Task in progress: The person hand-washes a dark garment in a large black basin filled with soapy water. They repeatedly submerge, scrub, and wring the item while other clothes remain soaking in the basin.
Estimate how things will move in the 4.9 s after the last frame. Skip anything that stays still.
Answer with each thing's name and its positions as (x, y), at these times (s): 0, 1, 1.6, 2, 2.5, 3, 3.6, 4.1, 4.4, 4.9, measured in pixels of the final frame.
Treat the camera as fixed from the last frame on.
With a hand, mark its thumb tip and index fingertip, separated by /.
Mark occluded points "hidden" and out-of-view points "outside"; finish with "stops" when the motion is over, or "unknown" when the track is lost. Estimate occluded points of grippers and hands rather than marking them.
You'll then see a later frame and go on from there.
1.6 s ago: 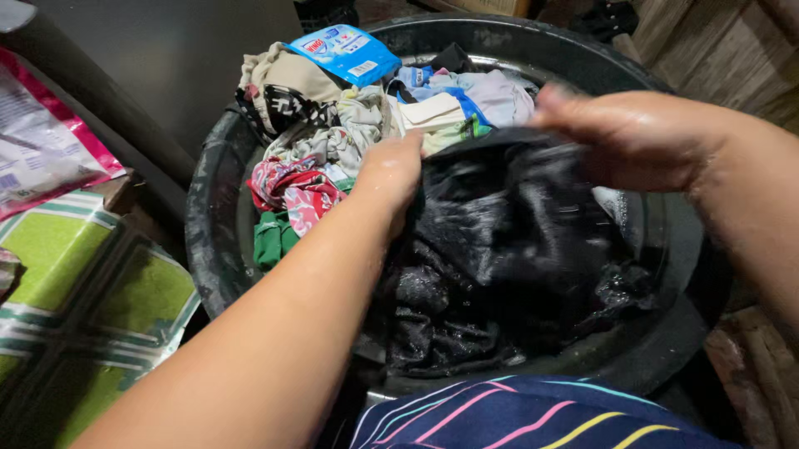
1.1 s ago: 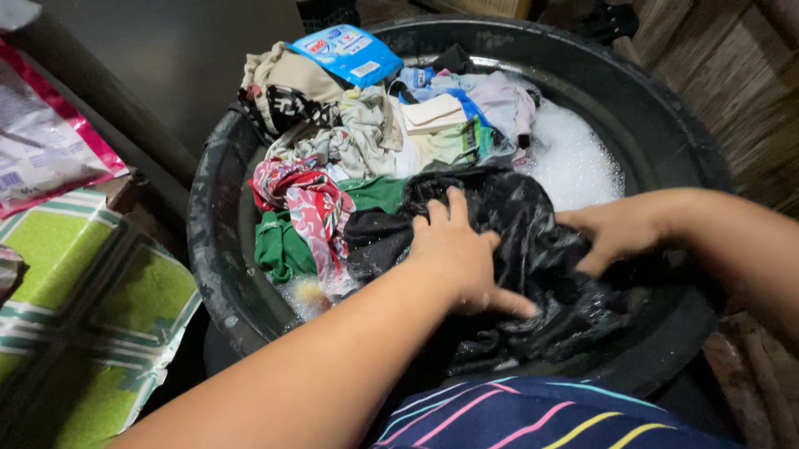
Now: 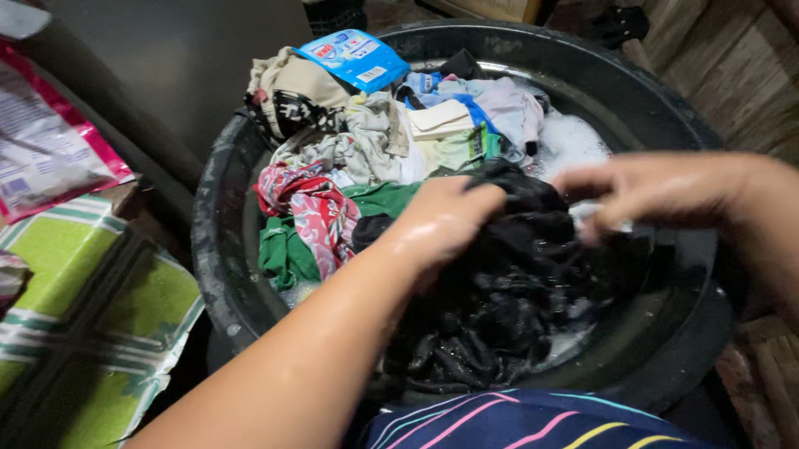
wet black garment: (499, 274) (526, 266) (526, 271) (545, 214) (533, 216) (524, 281) (532, 284) (514, 264) (516, 305) (494, 298)
left hand: (497, 198)/(499, 214) (543, 200)/(490, 201) (533, 181)/(495, 178) (563, 66)/(578, 91) (440, 144)/(463, 156) (509, 151)/(547, 152) (490, 244)/(459, 235) (434, 177)/(461, 185) (473, 172)/(499, 176) (463, 159)/(502, 173)
right hand: (573, 228)/(530, 197) (501, 127)/(513, 134) (554, 169)/(523, 161) (543, 223)/(524, 220) (676, 30)/(630, 49) (462, 167)/(471, 156) (531, 235)/(509, 214) (523, 175)/(518, 163) (434, 196)/(442, 196) (462, 223)/(428, 212)

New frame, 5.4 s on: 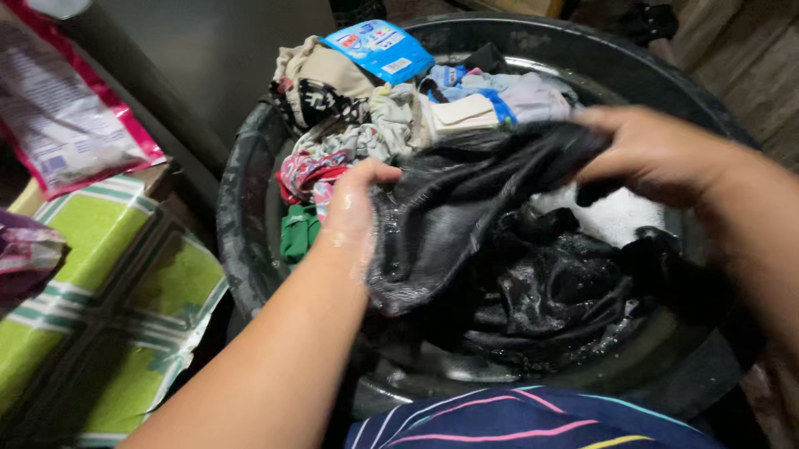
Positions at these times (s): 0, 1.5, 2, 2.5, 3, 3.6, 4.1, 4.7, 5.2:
wet black garment: (512, 237) (533, 281) (523, 296) (516, 293) (545, 259) (531, 289) (503, 213) (531, 261) (470, 235)
left hand: (401, 170)/(440, 176) (505, 230)/(491, 216) (457, 129)/(501, 130) (483, 157)/(514, 152) (510, 180)/(465, 192) (488, 217)/(468, 218) (424, 65)/(463, 65) (518, 148)/(509, 186) (423, 85)/(431, 83)
right hand: (556, 189)/(529, 151) (553, 221)/(578, 226) (422, 189)/(436, 152) (448, 179)/(461, 155) (567, 160)/(578, 161) (544, 217)/(516, 208) (551, 86)/(529, 55) (506, 129)/(513, 135) (461, 211)/(440, 165)

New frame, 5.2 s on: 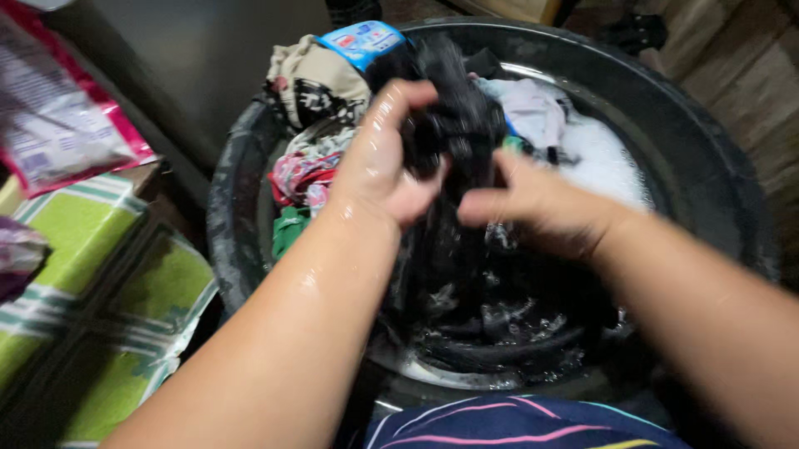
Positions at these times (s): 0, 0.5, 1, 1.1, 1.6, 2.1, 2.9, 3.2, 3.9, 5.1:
wet black garment: (468, 243) (478, 282) (487, 217) (465, 244) (467, 234) (466, 239) (466, 239) (462, 243) (524, 227) (504, 260)
left hand: (423, 90)/(432, 88) (440, 145)/(472, 151) (481, 190)/(514, 208) (488, 199)/(516, 219) (428, 129)/(468, 142) (510, 159)/(559, 164) (511, 327)/(505, 295) (495, 323)/(478, 309) (449, 109)/(480, 116) (555, 328)/(527, 207)
right hand: (460, 219)/(439, 170) (419, 221)/(405, 187) (463, 103)/(455, 113) (412, 152)/(406, 167) (508, 273)/(489, 241) (476, 155)/(484, 161) (524, 230)/(551, 191) (541, 263)/(550, 265) (595, 214)/(595, 201) (519, 240)/(523, 198)

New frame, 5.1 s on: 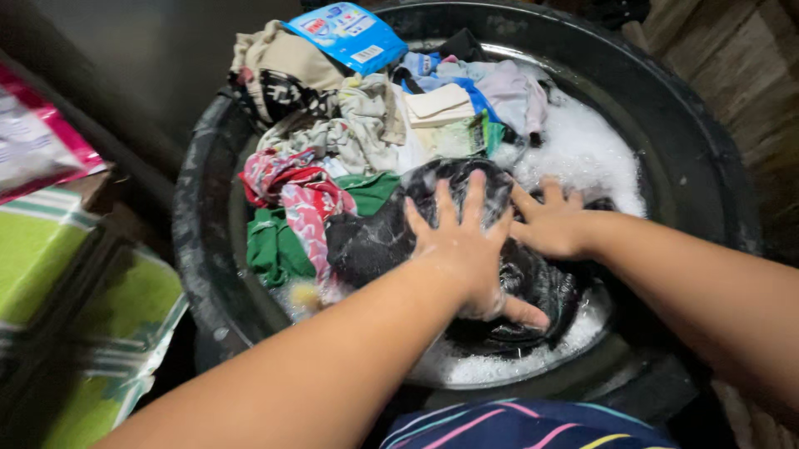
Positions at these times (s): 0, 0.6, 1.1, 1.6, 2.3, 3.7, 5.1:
wet black garment: (487, 256) (493, 260) (500, 240) (505, 296) (534, 257) (501, 290) (554, 175)
left hand: (543, 329)/(509, 202) (519, 271)/(502, 220) (455, 152)/(480, 164) (469, 176)/(499, 187) (507, 356)/(462, 230) (470, 346)/(449, 284) (429, 142)/(469, 147)
right hand: (501, 233)/(503, 189) (520, 270)/(517, 235) (561, 222)/(559, 177) (457, 190)/(461, 152) (579, 188)/(577, 128) (509, 278)/(516, 269) (599, 104)/(565, 80)

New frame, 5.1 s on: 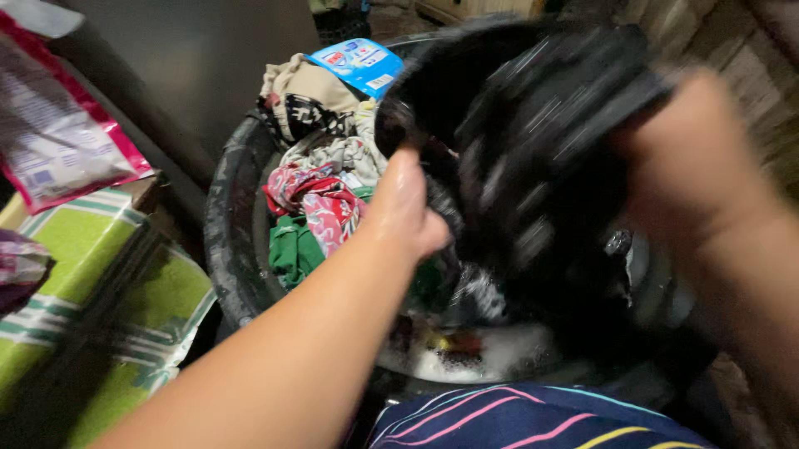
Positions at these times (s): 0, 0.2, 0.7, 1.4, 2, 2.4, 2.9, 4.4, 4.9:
wet black garment: (543, 168) (464, 234) (525, 250) (519, 251) (481, 247) (487, 265) (521, 235) (512, 265) (523, 236)
left hand: (436, 146)/(472, 152) (500, 158)/(514, 170) (489, 324)/(449, 231) (489, 276)/(447, 211) (489, 192)/(513, 201) (475, 323)/(429, 242) (434, 331)/(425, 297) (504, 289)/(429, 243) (459, 363)/(424, 332)
right hand: (567, 100)/(542, 84) (470, 213)/(471, 159) (561, 218)/(521, 166) (504, 216)/(499, 196) (464, 223)/(466, 187) (510, 284)/(490, 260) (509, 285)/(498, 275) (510, 237)/(489, 220) (483, 294)/(443, 283)

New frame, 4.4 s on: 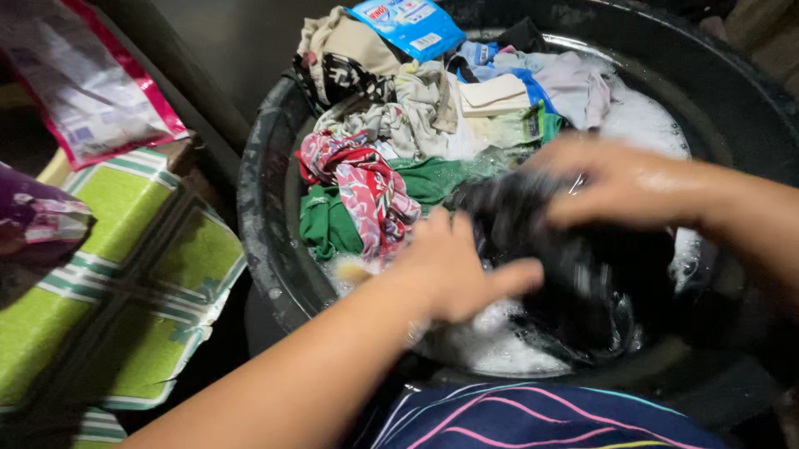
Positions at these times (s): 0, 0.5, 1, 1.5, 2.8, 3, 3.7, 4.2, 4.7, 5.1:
wet black garment: (549, 256) (562, 223) (508, 241) (559, 253) (548, 257) (560, 257) (518, 277) (529, 309) (549, 262) (530, 260)
left hand: (539, 281)/(459, 224) (481, 350)/(445, 314) (610, 322)/(567, 299) (520, 234)/(492, 204) (538, 181)/(537, 205) (520, 289)/(509, 218) (501, 279)/(510, 252) (498, 154)/(548, 170) (529, 319)/(520, 235) (489, 328)/(527, 270)
right hand: (551, 226)/(528, 204) (511, 280)/(468, 265) (450, 223)/(434, 190) (589, 251)/(612, 183) (585, 130)/(600, 132) (559, 210)/(558, 188) (550, 209)/(544, 196) (447, 224)/(469, 205) (572, 240)/(564, 178) (587, 255)/(581, 207)

